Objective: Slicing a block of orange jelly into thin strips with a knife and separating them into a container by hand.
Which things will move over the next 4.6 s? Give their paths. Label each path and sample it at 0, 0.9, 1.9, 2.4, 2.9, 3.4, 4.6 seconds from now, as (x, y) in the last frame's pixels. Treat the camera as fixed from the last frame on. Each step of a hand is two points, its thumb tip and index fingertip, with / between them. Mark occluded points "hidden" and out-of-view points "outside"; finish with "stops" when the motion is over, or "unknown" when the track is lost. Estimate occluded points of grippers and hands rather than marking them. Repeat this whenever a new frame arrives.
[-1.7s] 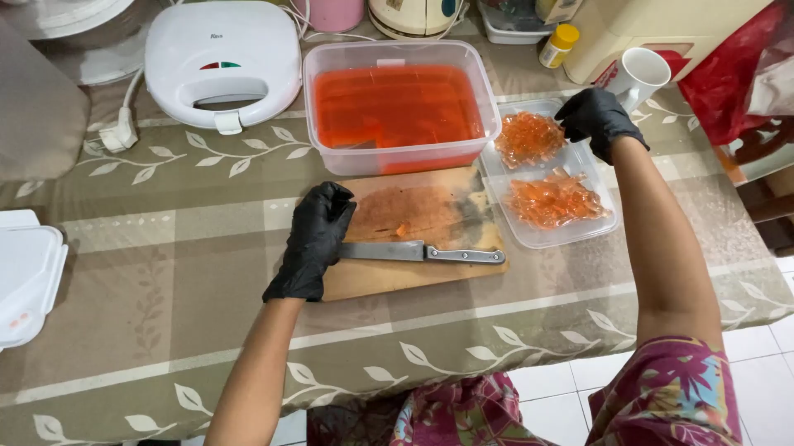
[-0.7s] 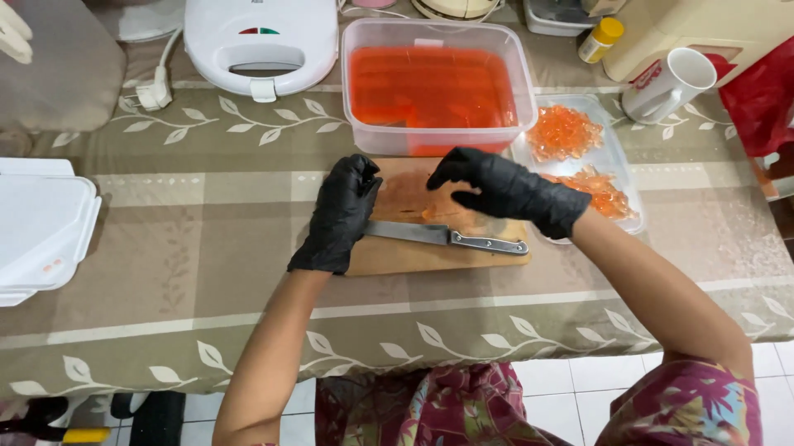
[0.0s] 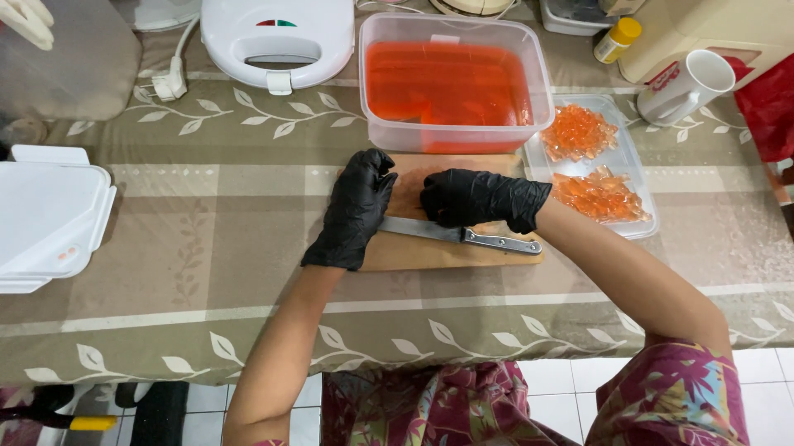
orange jelly strips: hidden hidden (585, 174) (591, 173) (567, 175) (537, 177) (427, 193)
left hand: (395, 173)/(390, 163) (427, 196)/(425, 186) (565, 186)/(575, 167) (568, 189)/(583, 173) (609, 179)/(616, 164) (536, 169)/(536, 157) (405, 195)/(403, 186)
right hand: (438, 225)/(428, 213) (601, 128)/(602, 119) (602, 172)/(601, 161) (598, 180)/(596, 170) (630, 161)/(631, 144) (548, 176)/(538, 165) (450, 196)/(444, 182)

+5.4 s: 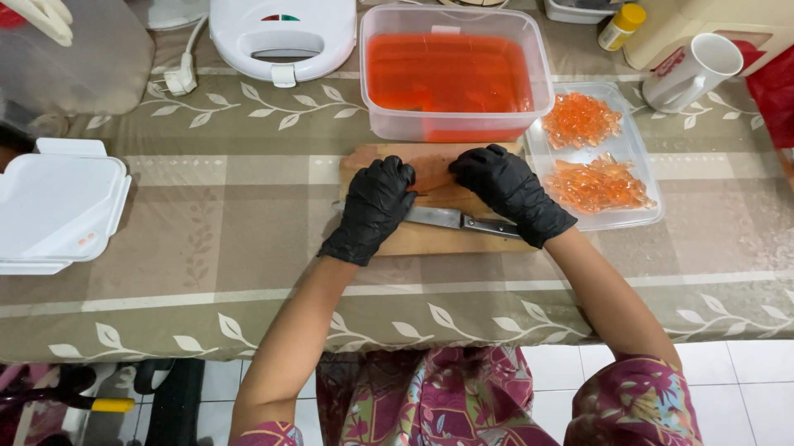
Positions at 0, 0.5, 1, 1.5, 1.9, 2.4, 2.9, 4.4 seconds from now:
kitchen knife: (440, 218) (439, 215) (443, 206) (505, 208) (496, 228) (491, 231) (487, 226) (479, 228)
orange jelly strips: (431, 182) (432, 181) (432, 181) (440, 177) (443, 178) stops
left hand: (415, 194)/(407, 168) (397, 165)/(388, 152) (384, 134)/(377, 117) (443, 187)/(440, 164) (448, 181)/(437, 161) (452, 180)/(440, 163) (453, 181)/(442, 162) (447, 183)/(436, 165)
right hand: (461, 181)/(455, 169) (463, 230)/(455, 201) (474, 229)/(463, 204) (505, 236)/(509, 222) (504, 252)/(503, 220) (503, 258)/(496, 217) (498, 249)/(488, 208) (488, 252)/(482, 214)

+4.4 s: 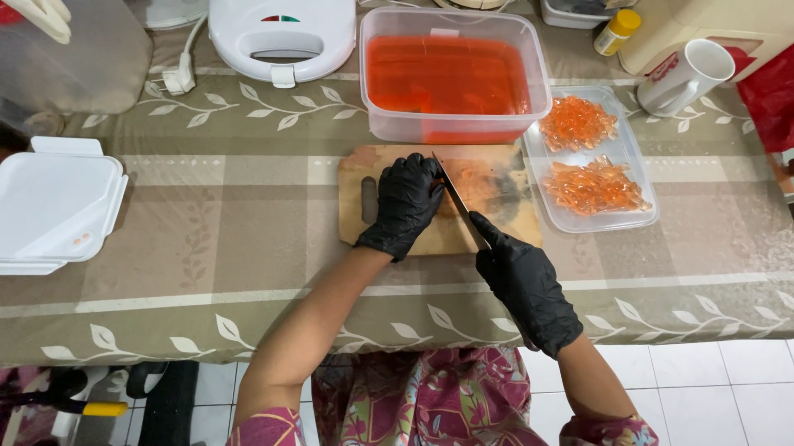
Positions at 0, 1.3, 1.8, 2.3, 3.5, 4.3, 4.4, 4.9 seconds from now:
kitchen knife: (475, 232) (472, 236) (466, 228) (475, 247) (459, 233) (459, 246) (458, 246) (450, 231)
left hand: (443, 187)/(433, 169) (434, 187)/(424, 172) (435, 186)/(425, 167) (434, 187)/(424, 168) (428, 190)/(418, 171) (418, 193)/(410, 181) (418, 193)/(411, 182) (419, 192)/(408, 175)
right hand: (484, 256)/(478, 218) (477, 259)/(473, 221) (477, 247)/(472, 210) (477, 272)/(478, 238) (461, 252)/(460, 220) (458, 268)/(462, 240) (455, 267)/(463, 239) (450, 251)/(450, 220)

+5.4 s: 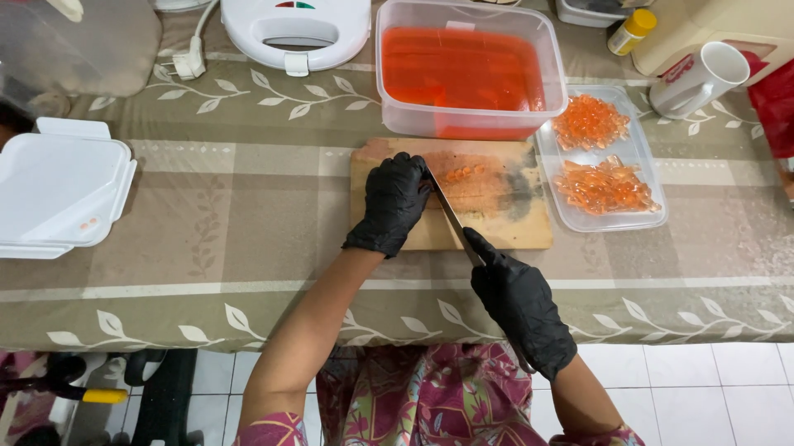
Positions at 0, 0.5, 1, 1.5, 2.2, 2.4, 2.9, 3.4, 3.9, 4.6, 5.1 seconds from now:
kitchen knife: (469, 248) (463, 243) (457, 233) (463, 247) (438, 219) (432, 215) (446, 218) stops
left hand: (427, 188)/(418, 171) (422, 187)/(412, 176) (423, 185)/(412, 169) (421, 182)/(409, 167) (418, 163)/(412, 146) (425, 183)/(420, 162) (427, 189)/(424, 171) (429, 188)/(429, 172) (435, 191)/(436, 170) (448, 184)/(439, 164) (453, 175)/(438, 143)
right hand: (477, 272)/(474, 233) (464, 266)/(474, 236) (461, 257)/(457, 217) (471, 272)/(466, 231) (483, 236)/(454, 215) (482, 230)/(444, 212) (469, 225)/(437, 214) (477, 207)/(467, 169) (467, 184)/(461, 158) (446, 184)/(447, 174) (437, 190)/(438, 161)

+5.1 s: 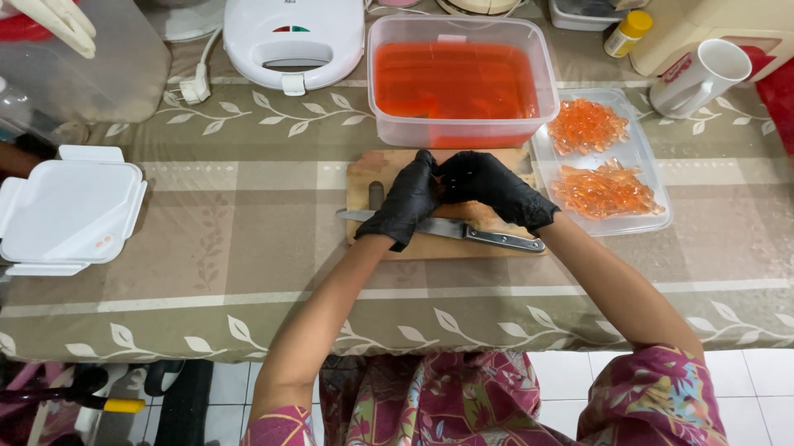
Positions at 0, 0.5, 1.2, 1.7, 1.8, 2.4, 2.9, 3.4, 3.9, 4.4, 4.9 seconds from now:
orange jelly strips: (439, 183) (486, 162) (626, 127) (622, 139) (624, 137) hidden hidden hidden hidden hidden hidden
left hand: (452, 183)/(435, 153) (495, 150)/(488, 151) (615, 135)/(619, 119) (613, 135)/(624, 128) (611, 132)/(626, 127) (428, 177)/(430, 165) (407, 177)/(403, 160) (406, 183)/(415, 177) (425, 196)/(431, 190) (519, 201)/(523, 181) (587, 162)/(603, 151)
right hand: (430, 200)/(430, 171) (488, 179)/(489, 153) (637, 135)/(628, 118) (628, 137)/(626, 125) (629, 120)/(632, 117) (460, 182)/(446, 166) (463, 192)/(442, 187) (556, 148)/(549, 137) (612, 131)/(599, 119) (618, 165)/(614, 153) (620, 179)/(618, 174)

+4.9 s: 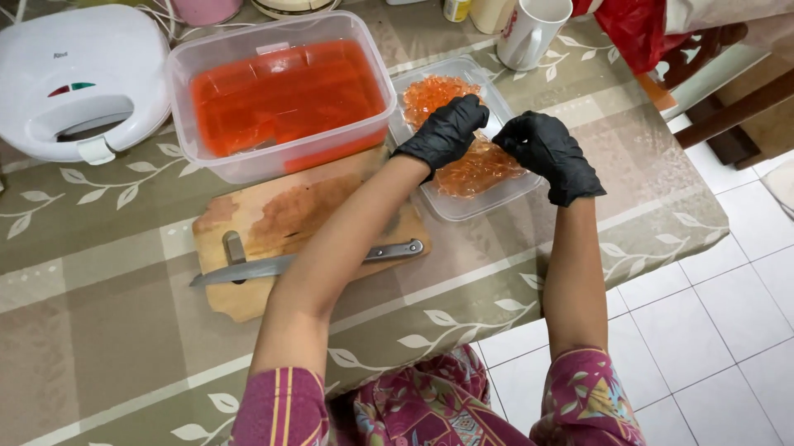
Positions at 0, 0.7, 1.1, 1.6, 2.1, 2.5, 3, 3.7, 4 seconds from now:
orange jelly strips: (485, 139) (486, 139) (492, 138) (446, 154) (391, 173) (338, 192) (321, 211) (315, 214) (308, 218)
left hand: (473, 134)/(483, 120) (479, 134)/(485, 119) (490, 124)/(499, 106) (488, 116)/(495, 95) (407, 149)/(408, 127) (322, 209)/(315, 187) (316, 225)/(302, 207) (300, 231)/(284, 208) (260, 204)/(243, 196)
right hand: (503, 145)/(501, 139) (500, 152)/(500, 144) (502, 152)/(501, 144) (505, 117)/(506, 109) (438, 156)/(431, 148) (348, 194)/(345, 188) (327, 199)/(327, 187) (335, 198)/(332, 189) (351, 267)/(329, 242)

